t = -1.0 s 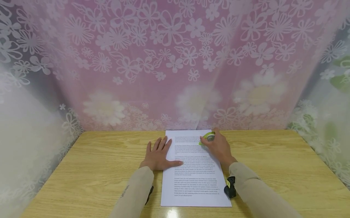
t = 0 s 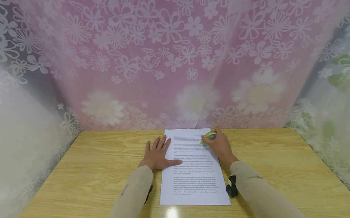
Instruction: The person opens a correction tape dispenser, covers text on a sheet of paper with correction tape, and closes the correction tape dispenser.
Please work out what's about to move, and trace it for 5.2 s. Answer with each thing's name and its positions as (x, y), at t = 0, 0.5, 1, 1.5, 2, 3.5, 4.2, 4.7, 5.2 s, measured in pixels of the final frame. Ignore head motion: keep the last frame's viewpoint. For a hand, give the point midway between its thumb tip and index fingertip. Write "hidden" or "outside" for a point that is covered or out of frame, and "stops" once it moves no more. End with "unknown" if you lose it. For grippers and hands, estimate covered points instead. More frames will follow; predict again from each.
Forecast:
green correction tape dispenser: (209, 136) (211, 136) (213, 136) (213, 136) (214, 136) (220, 136) stops
right hand: (210, 135) (211, 134) (213, 135) (213, 135) (214, 135) (219, 133) stops

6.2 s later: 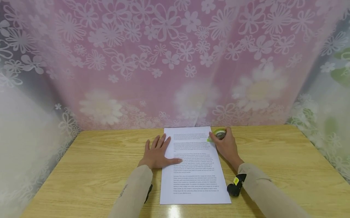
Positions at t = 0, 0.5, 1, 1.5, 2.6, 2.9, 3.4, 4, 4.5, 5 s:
green correction tape dispenser: (218, 134) (222, 133) (187, 134) (185, 135) stops
right hand: (219, 131) (222, 129) (188, 131) (185, 133) stops

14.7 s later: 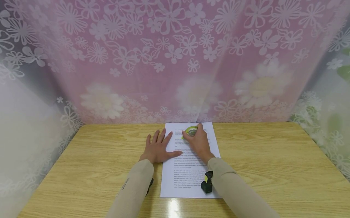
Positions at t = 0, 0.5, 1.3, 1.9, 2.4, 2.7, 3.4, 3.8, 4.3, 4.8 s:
green correction tape dispenser: (191, 131) (191, 131) (193, 132) (194, 132) (195, 131) (196, 131) (196, 131) (198, 132) stops
right hand: (192, 130) (192, 130) (194, 130) (195, 130) (196, 130) (196, 130) (198, 131) stops

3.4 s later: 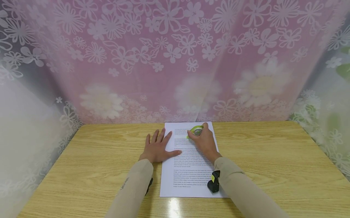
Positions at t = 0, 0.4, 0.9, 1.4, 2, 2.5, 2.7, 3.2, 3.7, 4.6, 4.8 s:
green correction tape dispenser: (196, 131) (197, 131) (198, 131) (199, 131) (200, 131) (201, 131) (201, 131) (203, 131) (204, 131) stops
right hand: (197, 130) (198, 130) (198, 130) (200, 130) (201, 130) (202, 130) (202, 130) (203, 129) (205, 130) (207, 128) (207, 127)

